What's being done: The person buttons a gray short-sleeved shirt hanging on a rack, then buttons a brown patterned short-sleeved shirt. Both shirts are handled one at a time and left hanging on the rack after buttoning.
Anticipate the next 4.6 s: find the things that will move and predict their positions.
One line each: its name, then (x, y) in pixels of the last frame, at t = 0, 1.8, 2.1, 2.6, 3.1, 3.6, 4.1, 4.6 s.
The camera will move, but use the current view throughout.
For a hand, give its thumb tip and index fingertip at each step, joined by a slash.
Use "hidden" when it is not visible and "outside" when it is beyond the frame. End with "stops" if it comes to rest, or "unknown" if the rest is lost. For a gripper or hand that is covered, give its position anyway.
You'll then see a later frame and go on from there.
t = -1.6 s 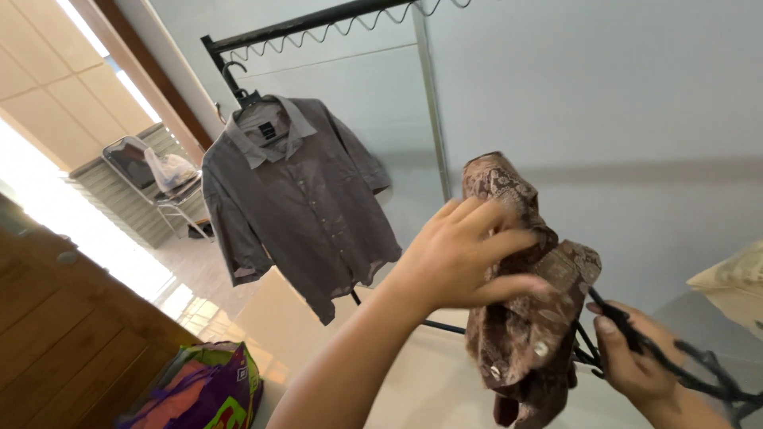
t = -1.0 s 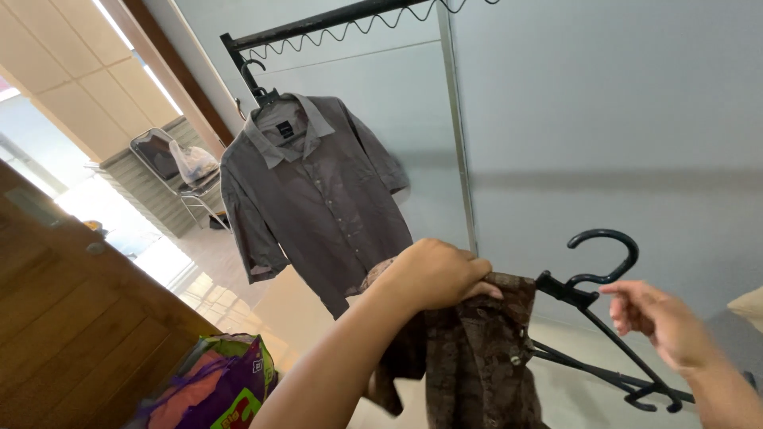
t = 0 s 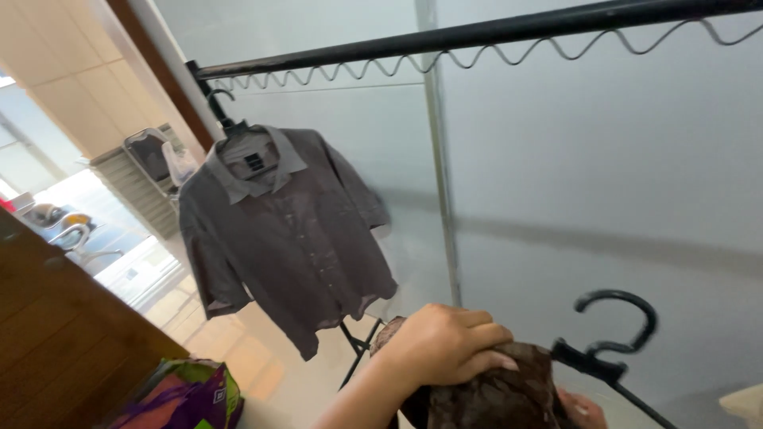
brown patterned short-sleeved shirt: (489, 399) (710, 237) (715, 218) (737, 180) (721, 276) (713, 290) (718, 284) (716, 273)
black plastic hanger: (589, 363) outside outside outside stops
left hand: (512, 362)/(506, 342) (730, 170)/outside (727, 139)/(717, 138) (655, 178)/(679, 170) (645, 206)/(635, 196) (615, 238)/(612, 238) (577, 216)/(595, 221) (623, 236)/(613, 242)
right hand: (575, 380)/(572, 387) outside outside outside (691, 337)/outside (728, 346)/(748, 389) (702, 349)/(706, 378) (682, 324)/(681, 333)

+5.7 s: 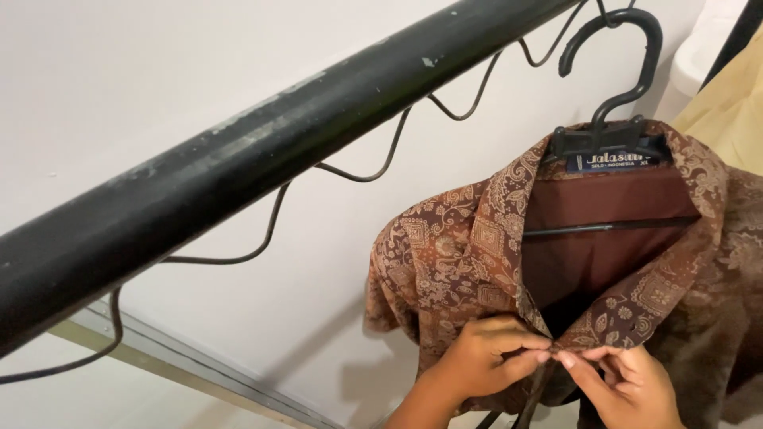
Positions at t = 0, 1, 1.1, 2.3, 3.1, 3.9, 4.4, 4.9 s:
left hand: (544, 355)/(548, 345) (545, 364)/(549, 338) (550, 367)/(549, 339) (524, 347)/(532, 347) (534, 354)/(544, 353) (538, 348)/(556, 341) stops
right hand: (567, 359)/(580, 362) (548, 369)/(552, 361) (554, 366)/(556, 359) (567, 353)/(602, 383) (554, 362)/(561, 357) (560, 367)/(560, 354) (556, 372)/(555, 355) (571, 356)/(567, 348)

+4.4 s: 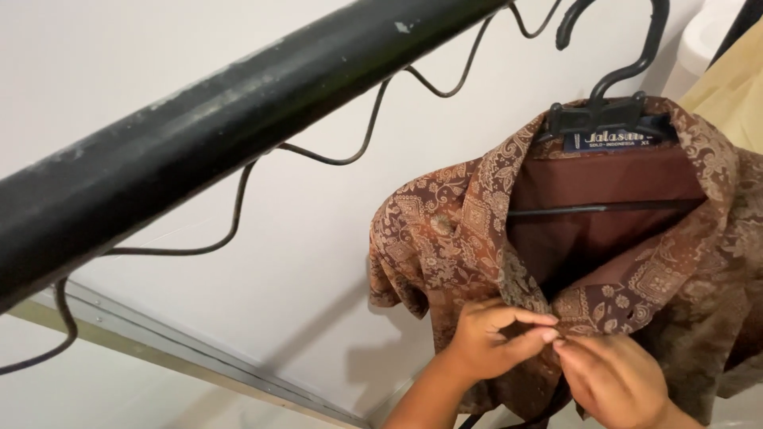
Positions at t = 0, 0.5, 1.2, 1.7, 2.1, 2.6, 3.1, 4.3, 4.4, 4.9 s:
brown patterned short-sleeved shirt: (566, 276) (568, 270) (568, 270) (567, 267) (576, 269) (583, 274) (584, 270) (601, 326) (601, 328) (607, 347)
left hand: (552, 332)/(553, 320) (546, 333)/(557, 323) (551, 328)/(554, 314) (549, 331)/(534, 317) (548, 375)/(522, 321) (531, 354)/(527, 350) (509, 350)/(502, 344) outside outside outside
right hand: (560, 357)/(559, 340) (576, 341)/(572, 334) (574, 345)/(567, 326) (542, 358)/(563, 330) (558, 349)/(561, 352) (570, 347)/(579, 347) (573, 349)/(571, 351) outside outside outside

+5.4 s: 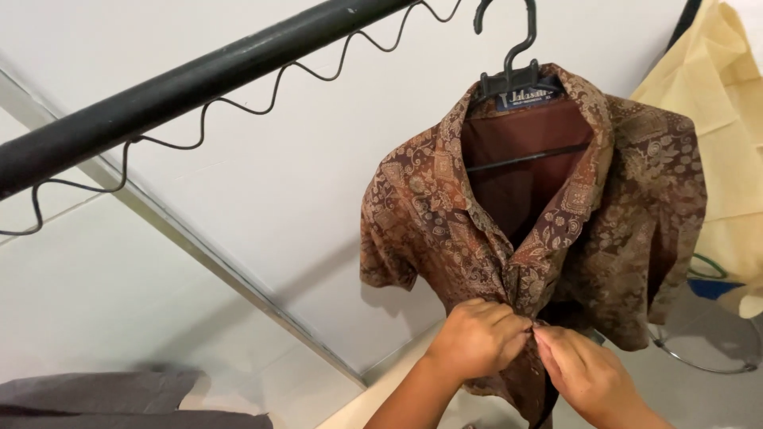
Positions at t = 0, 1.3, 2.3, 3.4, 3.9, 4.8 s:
brown patterned short-sleeved shirt: (527, 248) (527, 250) (528, 240) (517, 246) (510, 246) (505, 249)
left hand: (523, 331)/(526, 325) (525, 386)/(508, 346) (490, 382)/(483, 379) (499, 400)/(487, 393) (498, 394)/(501, 395) (479, 404)/(486, 390)
right hand: (538, 348)/(540, 334) (537, 369)/(534, 358) (563, 385)/(567, 382) (543, 402)/(549, 404) (520, 394)/(524, 389) (499, 399)/(502, 383)

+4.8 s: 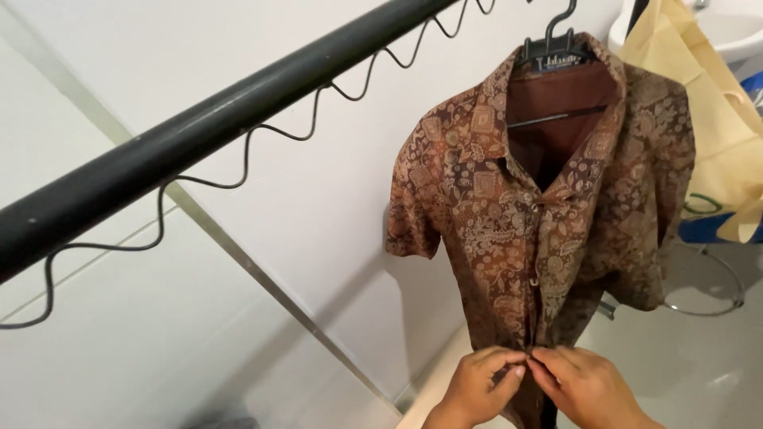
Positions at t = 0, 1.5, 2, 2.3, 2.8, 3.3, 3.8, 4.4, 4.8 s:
brown patterned short-sleeved shirt: (539, 224) (539, 222) (542, 217) (543, 216) (542, 227) (550, 264) (559, 280) (567, 279) (561, 275)
left hand: (522, 369)/(525, 357) (544, 389)/(536, 358) (512, 375)/(514, 380) (520, 391)/(510, 386) (485, 420)/(478, 417) outside outside outside outside
right hand: (532, 371)/(534, 356) (541, 370)/(548, 379) (542, 375)/(543, 363) (549, 374)/(547, 373) (554, 423)/(555, 416) outside outside outside outside

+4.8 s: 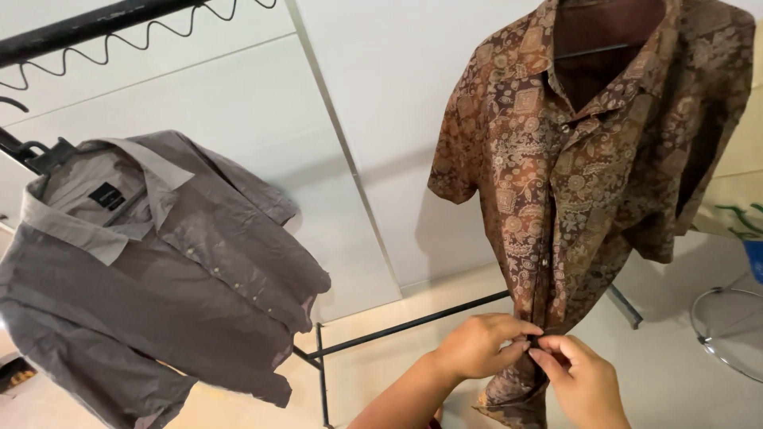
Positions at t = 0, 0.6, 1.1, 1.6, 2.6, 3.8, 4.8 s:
brown patterned short-sleeved shirt: (565, 164) (562, 166) (564, 166) (563, 166) (564, 169) (567, 180) (546, 179)
left hand: (524, 344)/(540, 332) (521, 345)/(534, 323) (523, 346)/(543, 332) (534, 336)/(535, 328) (534, 341)/(540, 334) (498, 367)/(487, 367) (498, 370)/(476, 372)
right hand: (536, 353)/(539, 353) (537, 347)/(535, 343) (535, 355)/(538, 345) (544, 354)/(543, 341) (554, 355)/(557, 348) (560, 370)/(562, 372) (525, 367)/(527, 358)

